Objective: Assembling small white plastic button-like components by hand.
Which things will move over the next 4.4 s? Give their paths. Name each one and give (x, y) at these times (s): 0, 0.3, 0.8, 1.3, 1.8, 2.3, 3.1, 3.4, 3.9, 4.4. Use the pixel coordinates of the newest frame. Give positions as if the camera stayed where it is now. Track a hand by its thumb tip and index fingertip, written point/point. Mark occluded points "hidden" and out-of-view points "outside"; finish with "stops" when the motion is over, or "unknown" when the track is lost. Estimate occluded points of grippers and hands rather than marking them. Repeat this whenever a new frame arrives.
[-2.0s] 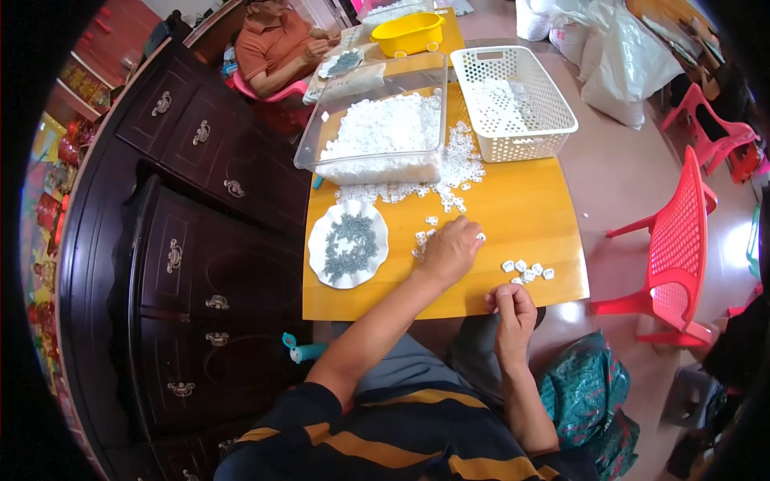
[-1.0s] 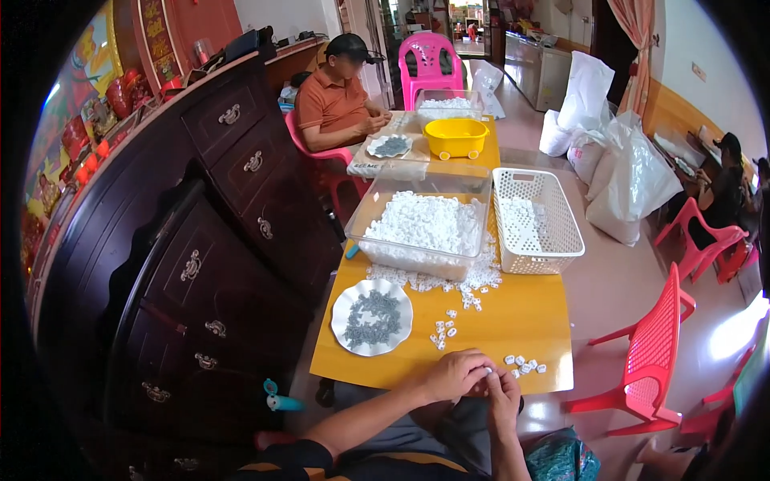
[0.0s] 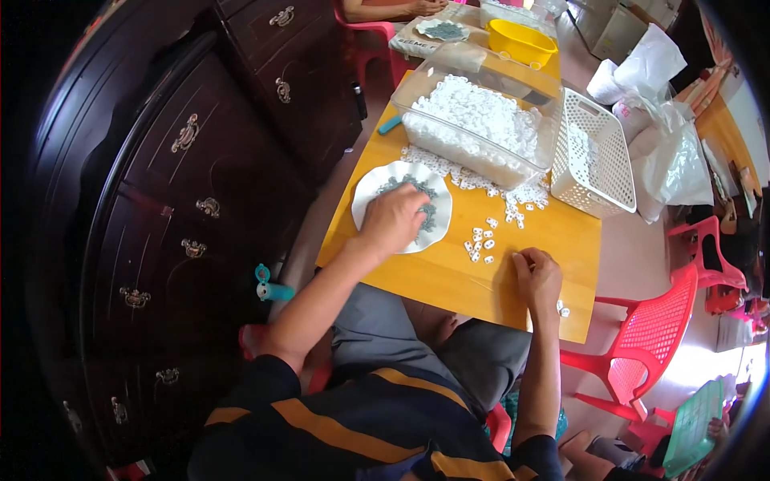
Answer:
left hand: (425, 218)/(427, 206) (408, 227)/(410, 208) (411, 222)/(413, 220) (413, 216)/(412, 219) (454, 223)/(454, 222) (488, 240)/(489, 238) (378, 231)/(376, 226) (404, 234)/(402, 231) (490, 247)/(485, 247) (488, 241)/(484, 238)
right hand: (520, 256)/(523, 257) (525, 256)/(530, 256) (495, 244)/(498, 241) (504, 256)/(506, 257) (512, 272)/(515, 266) stops

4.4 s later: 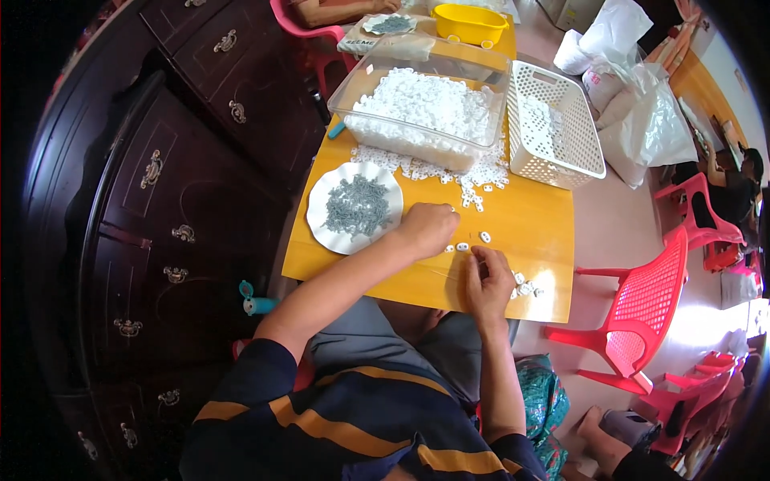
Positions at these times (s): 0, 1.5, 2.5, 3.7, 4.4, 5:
left hand: (450, 230)/(446, 227) (460, 226)/(457, 221) (461, 287)/(463, 281) (457, 287)/(461, 281) stops
right hand: (476, 257)/(478, 251) (448, 258)/(458, 259) (468, 285)/(461, 289) (474, 294)/(467, 296) (466, 296)/(469, 290) (467, 295)/(470, 291)

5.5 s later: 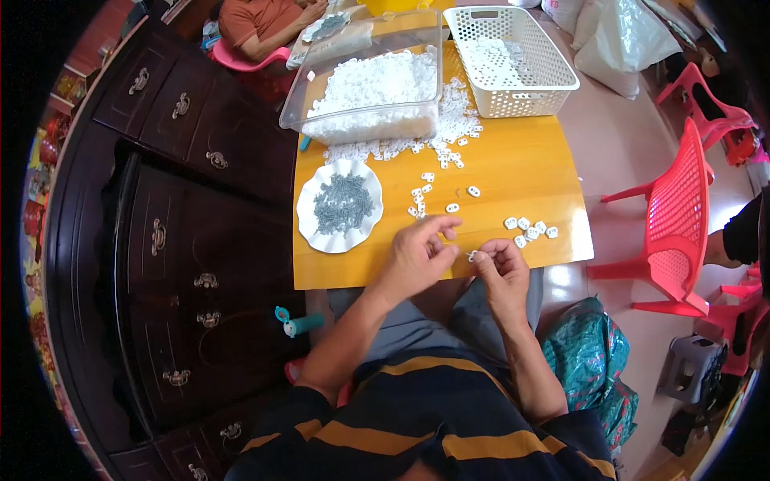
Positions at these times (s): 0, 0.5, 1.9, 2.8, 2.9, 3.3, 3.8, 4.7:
white oval plastic button cap: (452, 207) (455, 208) (464, 251) (470, 255) (471, 255) (475, 255) (485, 252) (491, 254)
left hand: (452, 246)/(457, 226) (453, 211)/(448, 205) (460, 258)/(466, 243) (468, 263)/(476, 249) (469, 263)/(477, 249) (474, 270)/(479, 243) (485, 261)/(488, 239) (490, 260)/(494, 242)
right hand: (477, 255)/(481, 250) (488, 248)/(492, 244) (481, 253)/(484, 249) (481, 253)/(485, 249) (481, 253)/(484, 249) (482, 254)/(490, 245) (493, 248)/(496, 245) (500, 247)/(504, 247)

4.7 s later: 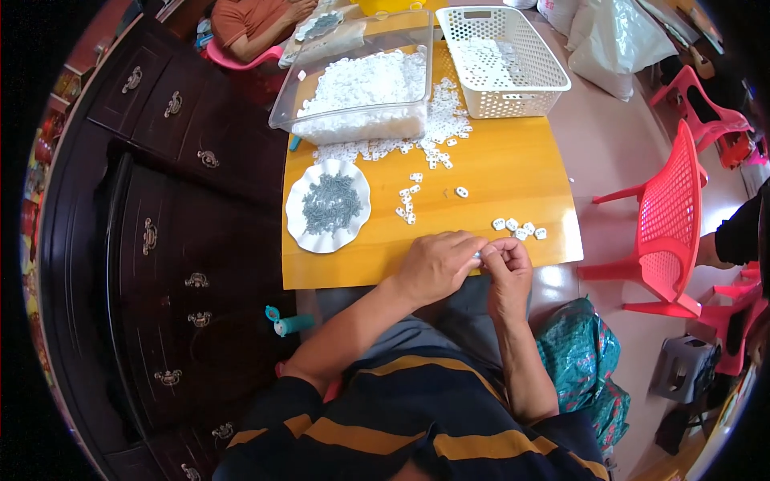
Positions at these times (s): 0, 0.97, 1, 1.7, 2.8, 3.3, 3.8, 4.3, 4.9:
white oval plastic button cap: (478, 255) (475, 234) (474, 232) hidden hidden hidden hidden hidden hidden
left hand: (476, 261)/(481, 243) (478, 241)/(474, 230) (476, 239)/(473, 229) (433, 211)/(433, 202) (417, 223)/(414, 219) (464, 246)/(463, 246) (452, 194)/(450, 190) (453, 192)/(450, 193) (457, 221)/(451, 221)
right hand: (487, 247)/(491, 248) (523, 237)/(521, 239) (528, 236)/(526, 239) (513, 240)/(512, 242) (469, 254)/(471, 254) (473, 252)/(473, 248) (479, 248)/(478, 246) (473, 248)/(472, 239) (480, 247)/(476, 248)

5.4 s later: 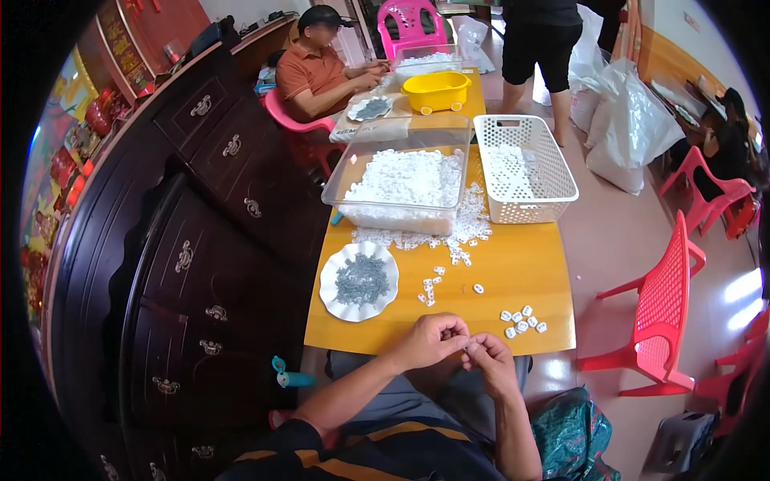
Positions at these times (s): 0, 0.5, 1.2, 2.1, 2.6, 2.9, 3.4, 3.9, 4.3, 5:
white oval plastic button cap: (479, 289) (479, 289) (479, 289) (479, 289) (479, 289) (479, 289) (480, 292) (471, 322) (472, 330) (473, 323)
small white plastic button base: (467, 345) (465, 343) (468, 337) (468, 339) (474, 336) (488, 329) stops
left hand: (467, 339)/(465, 339) (463, 336)/(462, 334) (459, 333)/(456, 333) (461, 336)/(460, 335) (466, 334)/(467, 332) (470, 292)/(474, 283) (478, 295)/(479, 288) (470, 325)/(477, 316) (473, 336)/(477, 327) (469, 324)/(476, 316)
right hand: (471, 343)/(466, 344) (470, 342)/(465, 344) (473, 340)/(471, 335) (469, 342)/(470, 340) (476, 339)/(477, 338) (490, 333)/(491, 329) stops

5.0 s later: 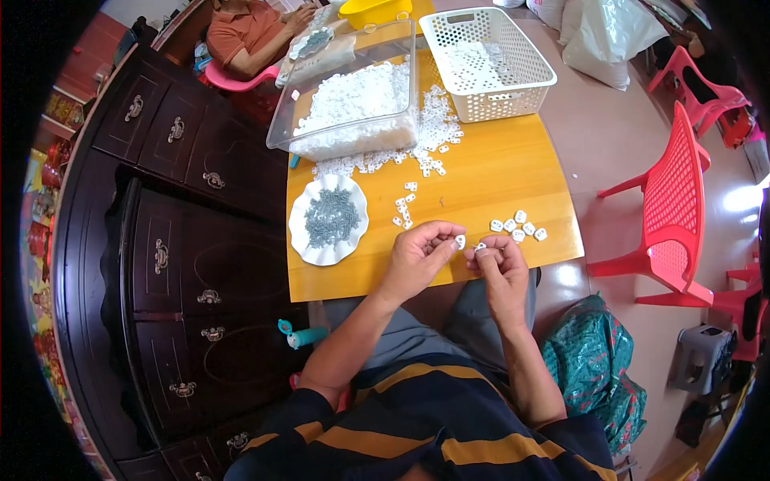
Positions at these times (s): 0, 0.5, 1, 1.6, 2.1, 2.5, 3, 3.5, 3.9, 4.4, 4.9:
white oval plastic button cap: (460, 242) (465, 243) (469, 249) (477, 248) (476, 252) (481, 254) (499, 271) (513, 284) hidden hidden hidden
left hand: (455, 243)/(461, 233) (459, 245)/(467, 235) (461, 248)/(472, 241) (476, 258)/(478, 237) (477, 259)/(478, 239) (481, 259)/(483, 240) (494, 258)/(498, 232) (502, 284)/(508, 237) (511, 321)/(523, 278) (514, 294)/(523, 249) (525, 308)/(540, 263)
right hand: (485, 250)/(484, 243) (481, 251)/(479, 245) (475, 252)/(470, 248) (489, 247)/(479, 247) (487, 247)/(475, 248) (491, 247)/(477, 251) (522, 239)/(513, 242) (534, 276)/(521, 269) (532, 272)/(516, 262) stops

